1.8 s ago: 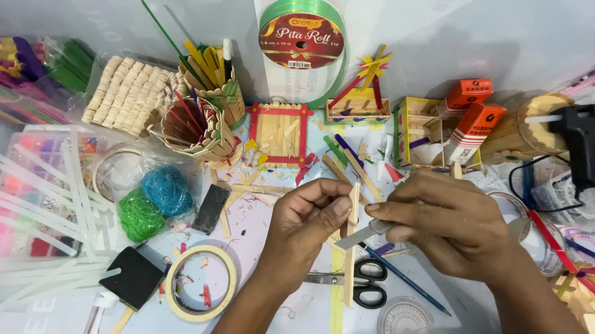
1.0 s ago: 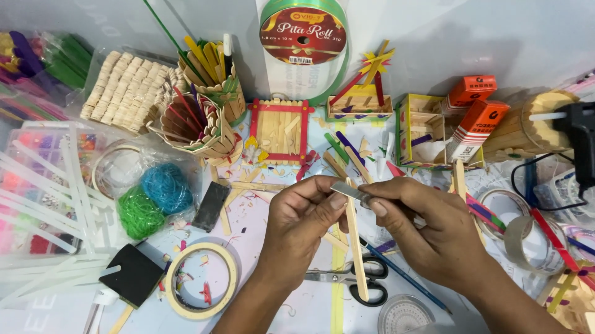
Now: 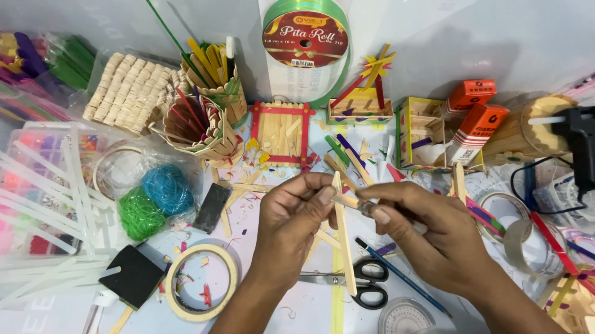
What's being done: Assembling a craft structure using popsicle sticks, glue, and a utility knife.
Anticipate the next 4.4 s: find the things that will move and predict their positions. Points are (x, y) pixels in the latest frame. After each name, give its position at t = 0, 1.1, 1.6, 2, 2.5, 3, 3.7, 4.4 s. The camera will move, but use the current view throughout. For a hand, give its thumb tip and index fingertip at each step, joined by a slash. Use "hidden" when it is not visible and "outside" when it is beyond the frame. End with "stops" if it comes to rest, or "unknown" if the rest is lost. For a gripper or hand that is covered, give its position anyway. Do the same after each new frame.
yellow utility knife: (368, 209) (358, 205) (355, 204) (353, 207) (351, 209) (348, 224) (351, 209) (355, 207)
left hand: (331, 193)/(339, 184) (340, 201)/(348, 192) stops
right hand: (379, 213)/(364, 195) (367, 213)/(361, 206) (365, 215)/(363, 210) (363, 218)/(359, 213) (362, 221)/(358, 217) (356, 227)/(356, 231) (362, 220)/(359, 214) (364, 217)/(361, 212)

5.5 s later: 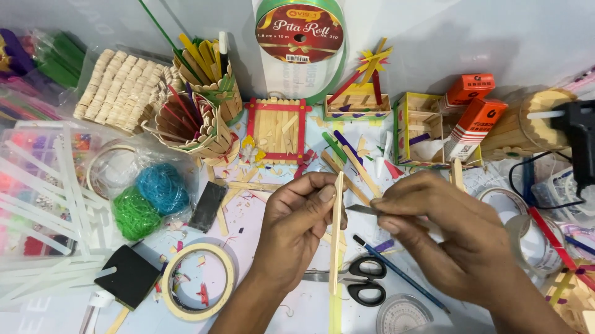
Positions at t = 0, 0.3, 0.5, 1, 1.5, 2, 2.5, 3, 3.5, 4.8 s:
plain wooden popsicle stick with pointed tip: (337, 234) (339, 239) (343, 242) (343, 243) (344, 244) (344, 245) (345, 245) (346, 247) (346, 250) (356, 248)
yellow utility knife: (383, 213) (390, 208) (386, 214) (383, 213) (386, 211) (390, 211) (392, 209) (391, 208) (392, 212) (377, 192)
left hand: (331, 192)/(344, 184) (336, 198)/(347, 188) (339, 200)/(349, 188) (343, 202)/(353, 193) (346, 204)/(353, 196) (345, 205)/(354, 197) (347, 207)/(354, 200) (348, 207)/(356, 198) (350, 208)/(360, 203) (355, 211)/(360, 205)
right hand: (383, 222)/(378, 206) (378, 222)/(366, 215) (373, 227)/(358, 220) (370, 222)/(362, 221) (373, 219)/(366, 218) (370, 216)/(372, 216) (373, 216)/(372, 214) (379, 216)/(370, 218) (374, 214)/(385, 212) (388, 201)/(383, 188)

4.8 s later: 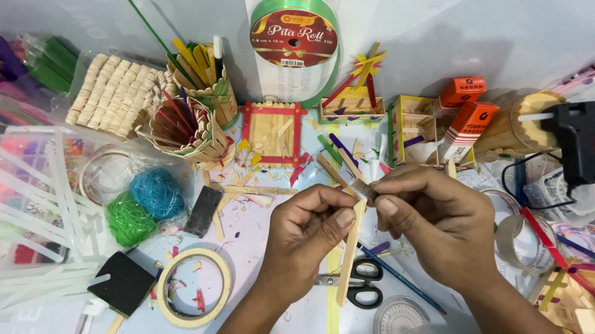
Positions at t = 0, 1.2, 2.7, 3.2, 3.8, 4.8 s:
plain wooden popsicle stick with pointed tip: (351, 250) (351, 259) (334, 233) (338, 236) (359, 248) (341, 238)
yellow utility knife: (372, 195) (375, 203) (365, 208) (357, 203) (370, 187) (368, 214)
left hand: (350, 214)/(355, 207) (356, 222)/(356, 220) (321, 191)/(333, 186) (331, 202)/(337, 191) (350, 207)/(355, 204) (328, 198)/(338, 188)
right hand: (382, 204)/(377, 190) (383, 214)/(381, 203) (377, 206)/(349, 194) (365, 209)/(351, 186) (380, 193)/(373, 166) (383, 214)/(360, 200)

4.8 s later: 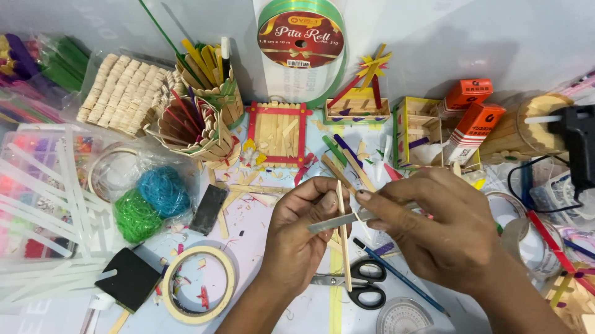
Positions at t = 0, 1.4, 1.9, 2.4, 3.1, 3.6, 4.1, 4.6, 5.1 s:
plain wooden popsicle stick with pointed tip: (344, 238) (346, 241) (340, 236) (327, 220) (344, 239) stops
yellow utility knife: (372, 213) (375, 208) (385, 198) (386, 212) (388, 199) (394, 193) (397, 191) (414, 177) (397, 195)
left hand: (332, 198)/(342, 188) (349, 217)/(352, 200) (334, 203)/(342, 194) (314, 186)/(323, 183) (345, 210)/(350, 196) (347, 211)/(351, 198) (349, 212)/(357, 200) (350, 208)/(359, 207) (350, 216)/(354, 201)
right hand: (386, 214)/(364, 199) (388, 211)/(369, 191) (393, 206)/(379, 177) (390, 203)/(374, 193) (398, 214)/(359, 206) (407, 199)/(365, 200) (406, 198)/(369, 198) (413, 178)/(392, 182) (410, 204)/(366, 202)

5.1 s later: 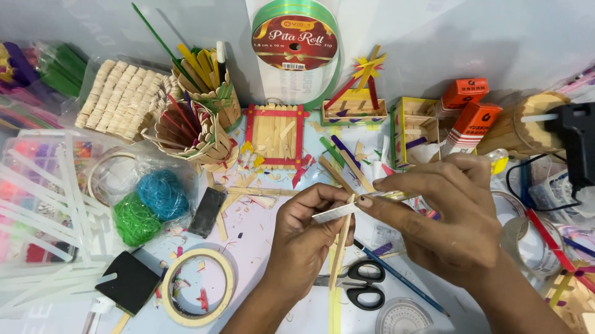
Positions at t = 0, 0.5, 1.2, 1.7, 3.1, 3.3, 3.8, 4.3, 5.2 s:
plain wooden popsicle stick with pointed tip: (342, 243) (346, 245) (350, 215) (351, 211) (332, 187) (330, 190) (321, 194) (339, 234) (344, 245)
yellow utility knife: (390, 196) (408, 173) (385, 203) (392, 202) (408, 187) (400, 193) (398, 211) (377, 215) (373, 222)
left hand: (346, 217)/(350, 202) (348, 212)/(355, 206) (334, 197)/(332, 182) (340, 203)/(340, 178) (306, 184)/(300, 185) (306, 185)/(301, 181) (300, 182)/(303, 178) (332, 198)/(344, 184) (345, 215)/(350, 197)
right hand: (403, 204)/(360, 203) (407, 173)/(384, 177) (351, 223)/(351, 221) (356, 222)/(355, 217) (368, 201)/(364, 199) (363, 208)/(361, 209) (360, 234)/(357, 221) (367, 222)/(360, 193) (361, 228)/(364, 200)

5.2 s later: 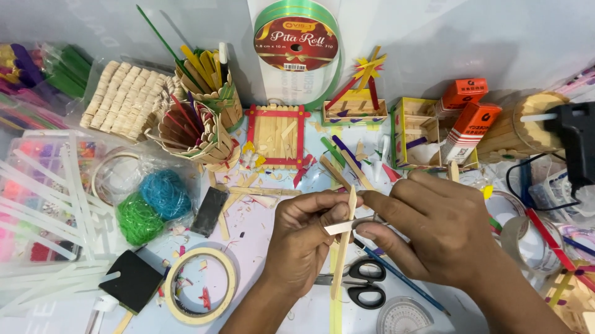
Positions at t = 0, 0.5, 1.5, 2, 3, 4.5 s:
plain wooden popsicle stick with pointed tip: (345, 243) (345, 244) (345, 247) (345, 246) (345, 247) (334, 188)
yellow utility knife: (374, 220) (377, 215) (381, 219) (376, 219) (408, 177) (364, 237)
left hand: (346, 214)/(351, 195) (349, 218)/(353, 198) (349, 217)/(357, 200) (349, 216)/(357, 201) (351, 216)/(361, 202) (335, 200)/(348, 194)
right hand: (361, 226)/(365, 198) (365, 221)/(368, 193) (368, 228)/(370, 198) (365, 225)/(367, 193) (404, 182)/(400, 163) (347, 245)/(366, 226)

